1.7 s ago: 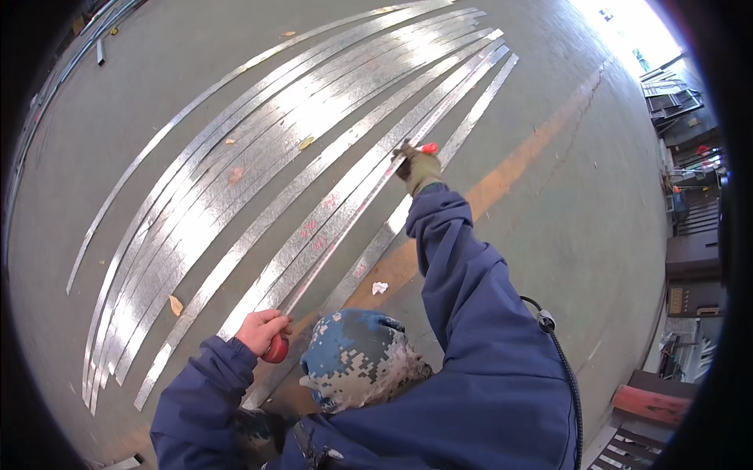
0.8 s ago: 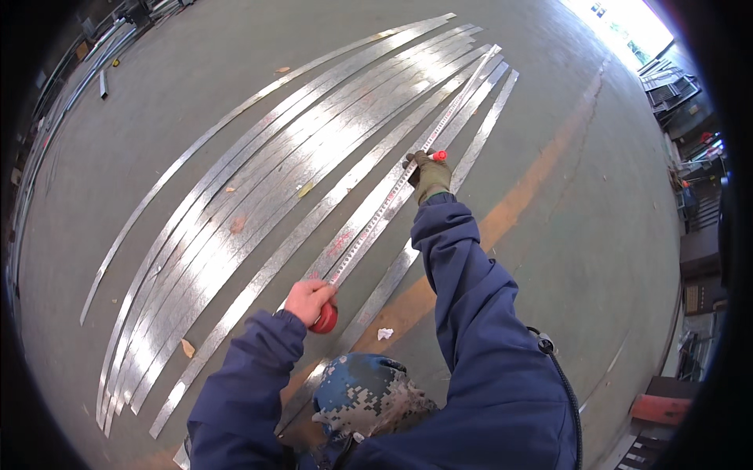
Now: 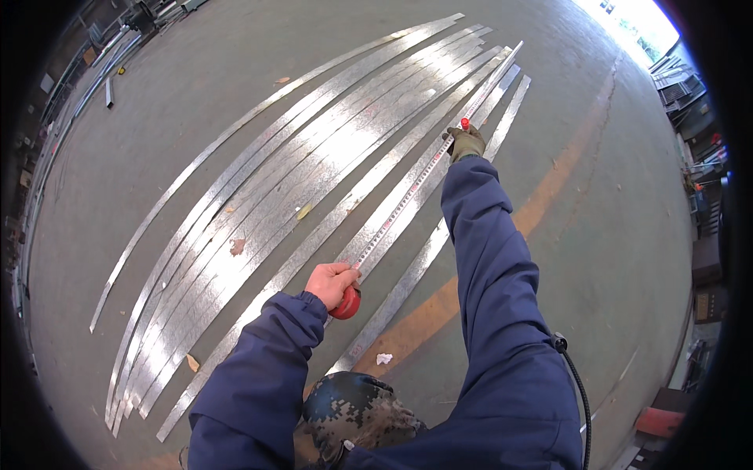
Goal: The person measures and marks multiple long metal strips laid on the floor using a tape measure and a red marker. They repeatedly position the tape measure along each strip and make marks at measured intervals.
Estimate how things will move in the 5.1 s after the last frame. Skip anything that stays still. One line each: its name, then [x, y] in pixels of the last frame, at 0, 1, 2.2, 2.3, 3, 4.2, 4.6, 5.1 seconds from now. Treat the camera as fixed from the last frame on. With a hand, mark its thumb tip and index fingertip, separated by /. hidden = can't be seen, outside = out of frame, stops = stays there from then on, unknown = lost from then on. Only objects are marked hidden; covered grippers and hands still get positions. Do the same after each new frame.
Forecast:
red tape measure: [346, 303] [335, 307] [190, 427] [189, 429] [173, 445] [174, 444] [170, 449] [205, 416]
red and white marker: [464, 126] [446, 147] [229, 369] [228, 373] [242, 387] [253, 379] [242, 388] [197, 336]
left hand: [356, 274]/[358, 282] [340, 277]/[342, 283] [198, 407]/[201, 410] [195, 410]/[197, 413] [174, 431]/[179, 435] [177, 433]/[180, 435] [177, 434]/[178, 434] [210, 401]/[214, 402]
right hand: [449, 128]/[460, 123] [438, 149]/[449, 143] [226, 364]/[212, 359] [227, 370]/[214, 364] [245, 382]/[225, 376] [255, 377]/[236, 368] [248, 384]/[229, 376] [196, 339]/[186, 323]

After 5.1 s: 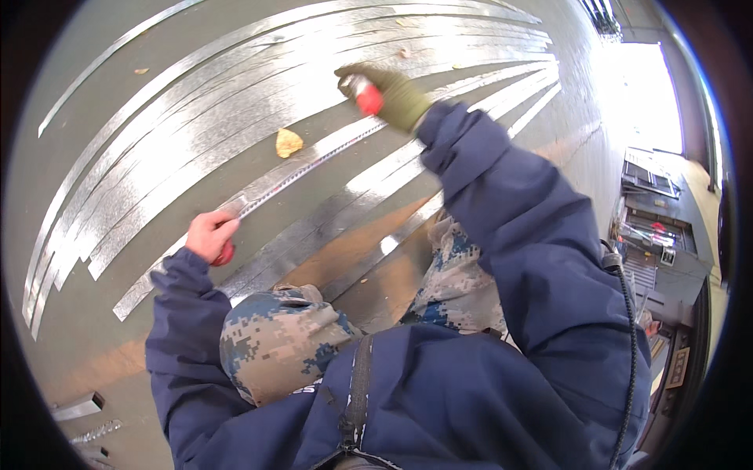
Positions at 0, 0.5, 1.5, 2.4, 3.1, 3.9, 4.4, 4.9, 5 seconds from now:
red tape measure: [222, 253] [210, 217] [201, 258] [204, 255] [201, 257] [199, 265] [186, 253] [181, 261] [180, 268]
red and white marker: [365, 94] [493, 112] [402, 105] [410, 102] [412, 108] [416, 122] [415, 117] stops
long metal strip: [353, 132] [353, 132] [353, 132] [353, 132] [373, 107] [388, 131] [403, 123] [402, 126] [402, 131]
long metal strip: [382, 170] [382, 170] [382, 170] [382, 170] [382, 170] [382, 170] [382, 170] [382, 170] [393, 149]
long metal strip: [393, 182] [393, 182] [393, 182] [393, 182] [393, 182] [393, 182] [393, 182] [393, 182] [449, 149]
left hand: [243, 223]/[243, 228] [226, 176]/[228, 182] [203, 210]/[203, 216] [208, 209]/[207, 216] [205, 212]/[205, 219] [199, 217]/[198, 231] [184, 212]/[188, 222] [176, 215]/[181, 227] [174, 217]/[180, 230]
right hand: [362, 97]/[353, 77] [470, 105]/[468, 113] [384, 101]/[382, 105] [389, 97]/[388, 100] [403, 97]/[401, 84] [413, 116]/[409, 97] [414, 118]/[410, 93] [419, 111]/[415, 87] [421, 116]/[416, 92]

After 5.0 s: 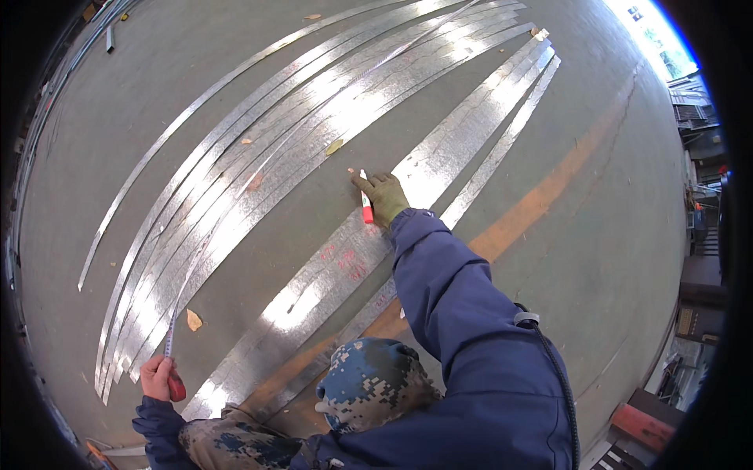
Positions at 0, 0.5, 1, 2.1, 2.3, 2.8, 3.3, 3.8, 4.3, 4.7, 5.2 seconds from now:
red tape measure: [175, 387] [179, 388] [187, 377] [211, 356] [232, 341] [227, 272] [268, 253] [313, 264] [294, 272] [290, 280] [291, 274]
red and white marker: [366, 201] [390, 217] [368, 199] [346, 217] [342, 208] [230, 227] [261, 195] [343, 216] [343, 225] [338, 229] [338, 220]
long metal strip: [345, 235] [363, 247] [339, 283] stops
long metal strip: [288, 175] [288, 175] [288, 175] [288, 175] [288, 175] [288, 175] [300, 214] [281, 226] [299, 237] [286, 278] [252, 265]
long metal strip: [353, 249] [371, 261] [343, 295] stops
long metal strip: [362, 263] [380, 275] [354, 307] stops
left hand: [166, 358]/[173, 363] [174, 364]/[179, 369] [189, 352]/[195, 356] [228, 328]/[236, 332] [241, 315]/[250, 323] [196, 256]/[211, 243] [205, 303]/[191, 288] [202, 319]/[197, 310] [213, 339]/[212, 333] [228, 375]/[222, 362] [212, 358]/[197, 352]
right hand: [373, 201]/[358, 178] [387, 220]/[379, 192] [346, 188]/[347, 189] [316, 218]/[304, 208] [307, 211]/[304, 199] [203, 225]/[208, 213] [232, 178]/[244, 165] [306, 180]/[309, 169] [288, 185]/[297, 179] [287, 197]/[297, 190] [287, 193]/[296, 187]

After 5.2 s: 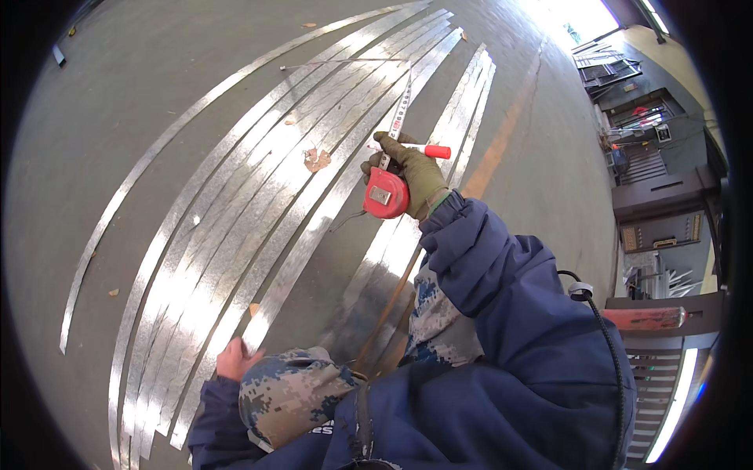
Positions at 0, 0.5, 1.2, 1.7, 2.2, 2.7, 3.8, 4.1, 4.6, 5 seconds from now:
red tape measure: [385, 195] [376, 205] [273, 322] [230, 358] [248, 351] [260, 310] [348, 223] [352, 220] [326, 254] [280, 312]
red and white marker: [419, 149] [407, 157] [290, 251] [337, 121] [403, 119] [414, 99] [420, 97] [421, 96] [424, 109] [433, 138]
long metal strip: [324, 215] [325, 191] stops
left hand: [259, 354]/[241, 355] [262, 353]/[250, 342] [267, 298]/[275, 293] [231, 328]/[239, 332] [253, 323]/[258, 330] [272, 273]/[273, 283] [367, 189]/[366, 199] [371, 186]/[369, 195] [328, 227]/[325, 237] [281, 282]/[279, 289]
right hand: [384, 139]/[379, 138] [367, 150]/[363, 154] [266, 258]/[269, 259] [311, 125]/[311, 132] [377, 125]/[376, 128] [398, 95]/[397, 98] [406, 93]/[403, 95] [407, 93]/[404, 95] [410, 105]/[405, 109] [413, 131]/[412, 129]

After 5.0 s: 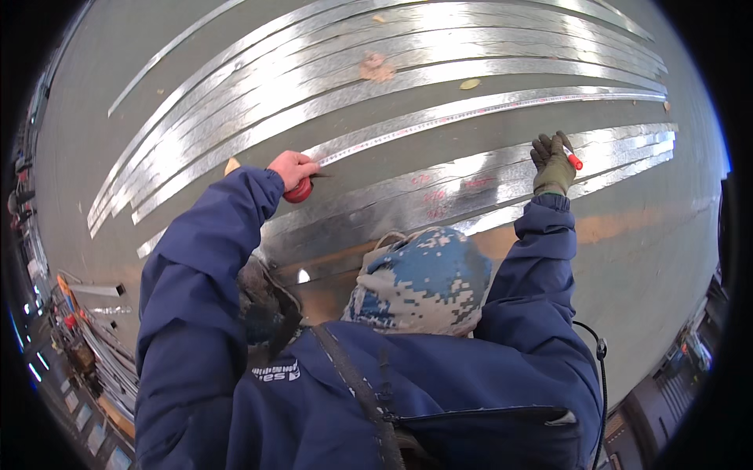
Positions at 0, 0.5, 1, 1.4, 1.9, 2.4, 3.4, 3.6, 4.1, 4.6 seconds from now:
red tape measure: [298, 189] [233, 197] [171, 256] [157, 268] [135, 282] [134, 279] [134, 281] [134, 280] [135, 277] [133, 272]
red and white marker: [571, 157] [542, 70] [286, 76] [267, 172] [246, 239] [254, 240] [276, 235] [275, 236] [273, 236] [266, 243]
left hand: [318, 166]/[315, 170] [251, 176]/[249, 181] [174, 235]/[174, 238] [155, 250]/[156, 254] [146, 259]/[149, 264] [145, 265]/[144, 260] [146, 265]/[146, 265] [147, 264]/[146, 265] [147, 262]/[146, 264] [147, 255]/[146, 255]
right hand: [556, 133]/[558, 131] [503, 44]/[504, 37] [253, 91]/[257, 74] [254, 179]/[249, 164] [242, 231]/[223, 227] [254, 234]/[235, 229] [278, 233]/[257, 223] [278, 233]/[257, 224] [276, 233]/[255, 224] [270, 239]/[249, 230]

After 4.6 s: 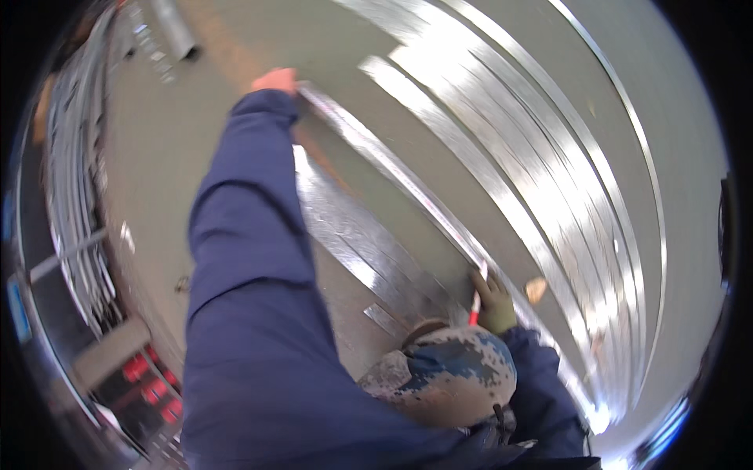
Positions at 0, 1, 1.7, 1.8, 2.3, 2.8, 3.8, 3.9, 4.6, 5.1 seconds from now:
red tape measure: [282, 88] [544, 279] [544, 395] [547, 392] [549, 392] [551, 394] [552, 391] [550, 390] [543, 378] [534, 392]
red and white marker: [476, 301] [601, 446] [560, 366] [560, 365] [559, 366] [561, 368] [555, 369] [555, 369] [538, 374] [567, 395]
long metal strip: [529, 320] [529, 320] [529, 320] [529, 320] [529, 320] [529, 320] [552, 345] [551, 346] [527, 365] [546, 399]
left hand: [299, 85]/[292, 81] [568, 284]/[559, 278] [577, 374]/[569, 367] [576, 374]/[569, 366] [577, 373]/[572, 366] [577, 375]/[573, 368] [579, 371]/[573, 366] [578, 371]/[573, 363] [572, 356]/[564, 352] [544, 372]/[531, 372]
right hand: [478, 299]/[474, 274] [609, 425]/[609, 417] [562, 355]/[561, 350] [561, 354]/[561, 349] [559, 353]/[560, 350] [561, 355]/[559, 351] [562, 360]/[573, 355] [563, 359]/[575, 353] [540, 372]/[557, 364] [578, 390]/[576, 375]

